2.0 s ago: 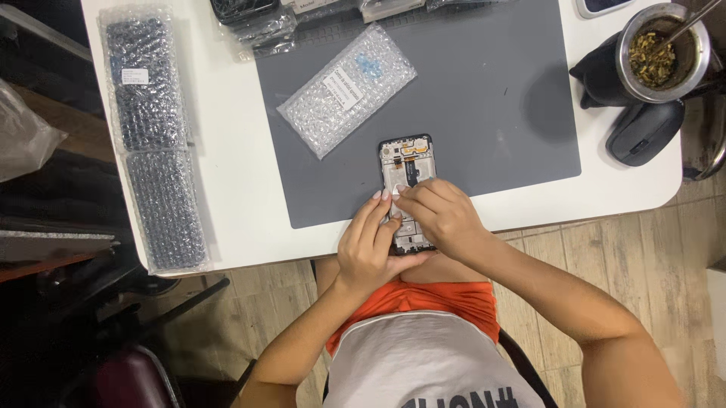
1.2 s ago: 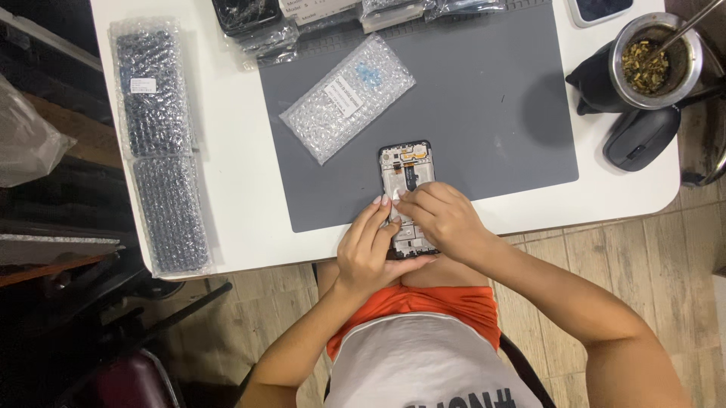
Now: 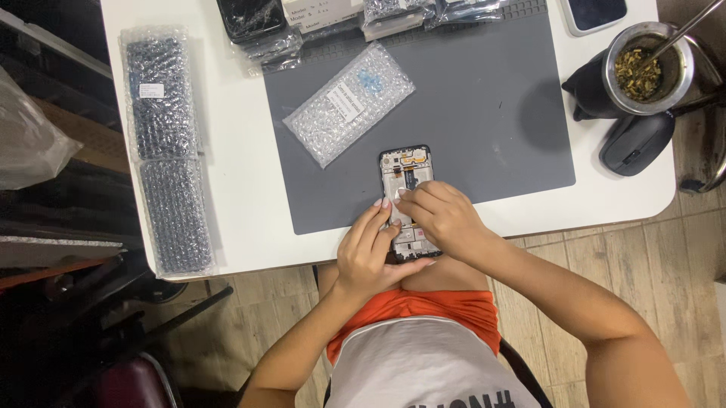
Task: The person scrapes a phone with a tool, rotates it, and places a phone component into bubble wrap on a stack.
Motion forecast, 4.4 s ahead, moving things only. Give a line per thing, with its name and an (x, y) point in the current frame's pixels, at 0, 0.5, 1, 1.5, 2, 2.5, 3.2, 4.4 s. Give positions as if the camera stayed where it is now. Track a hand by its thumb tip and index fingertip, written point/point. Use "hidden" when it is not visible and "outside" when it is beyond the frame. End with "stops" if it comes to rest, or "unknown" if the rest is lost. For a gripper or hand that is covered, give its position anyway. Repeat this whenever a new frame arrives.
left hand: (431, 257)/(397, 227) (429, 256)/(396, 227) (429, 259)/(396, 228) (430, 258)/(398, 229) (429, 258)/(397, 228) (428, 257)/(396, 227) (396, 208)/(394, 197) (390, 189)/(392, 190)

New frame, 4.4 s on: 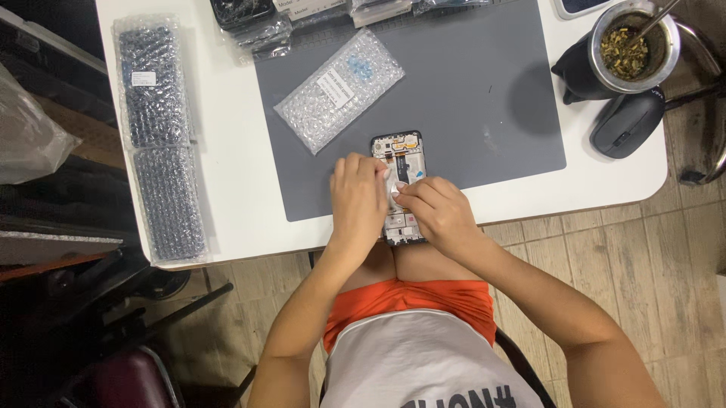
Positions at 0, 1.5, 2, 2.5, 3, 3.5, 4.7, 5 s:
left hand: (380, 174)/(382, 175) (386, 173)/(378, 161) (391, 173)/(387, 166) (383, 160)/(380, 155) (392, 173)/(381, 160) stops

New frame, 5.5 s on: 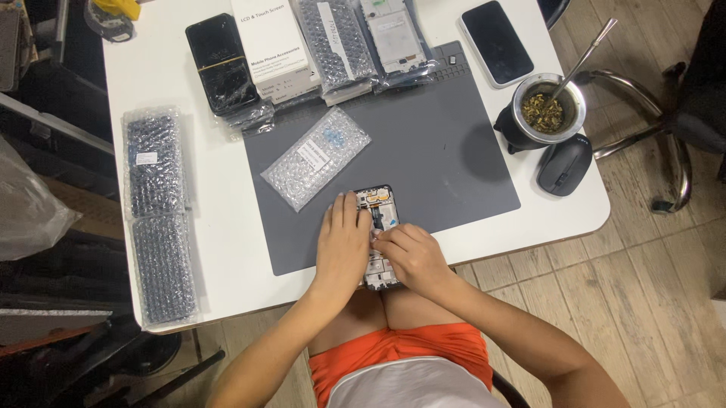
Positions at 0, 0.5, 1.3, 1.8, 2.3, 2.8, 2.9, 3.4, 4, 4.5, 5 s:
small metal scraping pick: (375, 236) (374, 236) (374, 236) (372, 237) (370, 236) (372, 236) (372, 236) (372, 236) (368, 234) (356, 235) (353, 230)
left hand: (365, 226)/(359, 219) (365, 227)/(363, 219) (367, 223)/(362, 212) (363, 215)/(362, 206) (355, 216)/(353, 212) (366, 217)/(359, 210) (367, 218)/(362, 211) (359, 212)/(353, 209) (352, 231)/(349, 219) (355, 249)/(343, 206) (359, 257)/(341, 207)
right hand: (381, 246)/(376, 247) (381, 247)/(376, 247) (381, 245)/(375, 245) (380, 245)/(373, 244) (381, 246)/(373, 245) (380, 247)/(373, 244) (380, 247)/(372, 245) (379, 247)/(373, 246) (375, 243)/(369, 244) (367, 240)/(359, 243) (366, 238)/(357, 240)

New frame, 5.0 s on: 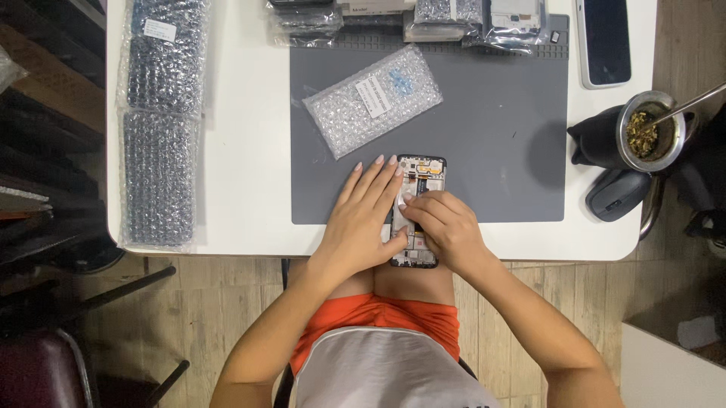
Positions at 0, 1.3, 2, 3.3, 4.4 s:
small metal scraping pick: (404, 199) (402, 205) (424, 211) (418, 212) (417, 208)
left hand: (402, 230)/(401, 171) (405, 230)/(402, 171) (404, 204)/(402, 186) (405, 189)/(405, 192) (401, 192)/(405, 196)
right hand: (418, 213)/(402, 211) (415, 218)/(403, 213) (431, 222)/(422, 221) (424, 224)/(419, 223) (424, 222)/(417, 219)

